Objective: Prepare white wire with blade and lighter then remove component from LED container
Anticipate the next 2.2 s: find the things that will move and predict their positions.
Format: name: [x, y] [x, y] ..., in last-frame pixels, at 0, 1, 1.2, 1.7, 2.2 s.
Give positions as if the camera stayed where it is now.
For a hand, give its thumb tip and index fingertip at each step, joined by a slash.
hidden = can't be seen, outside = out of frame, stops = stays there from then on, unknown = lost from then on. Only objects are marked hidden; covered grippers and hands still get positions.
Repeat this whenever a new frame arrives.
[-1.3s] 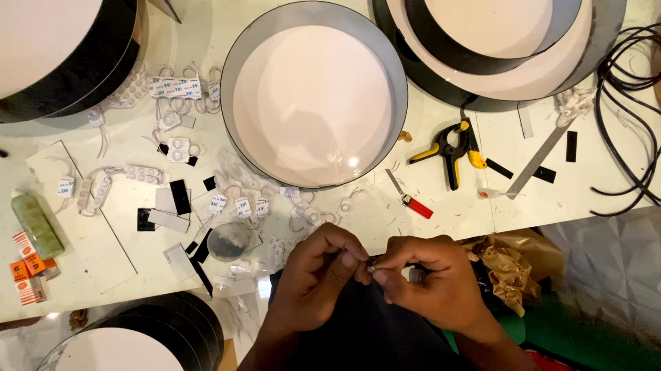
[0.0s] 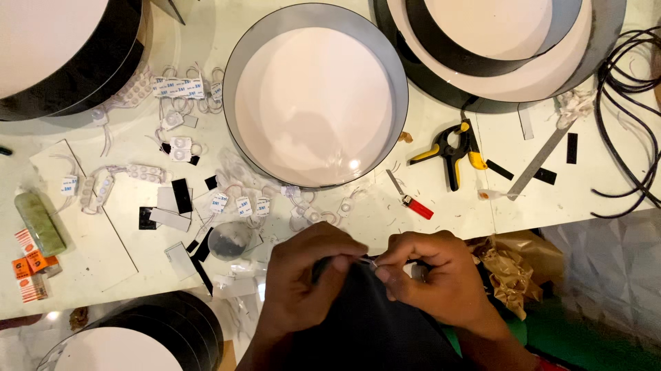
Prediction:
white wire with LED modules: [370, 261] [393, 249] [414, 252] [429, 256] [433, 266]
left hand: [345, 256]/[364, 252] [368, 243]/[372, 255] [383, 255]/[393, 264] [393, 279]/[399, 281] [409, 273]/[412, 268]
right hand: [377, 269]/[383, 275] [410, 249]/[410, 258] [429, 266]/[430, 267] [450, 292]/[465, 285] [461, 287]/[459, 282]

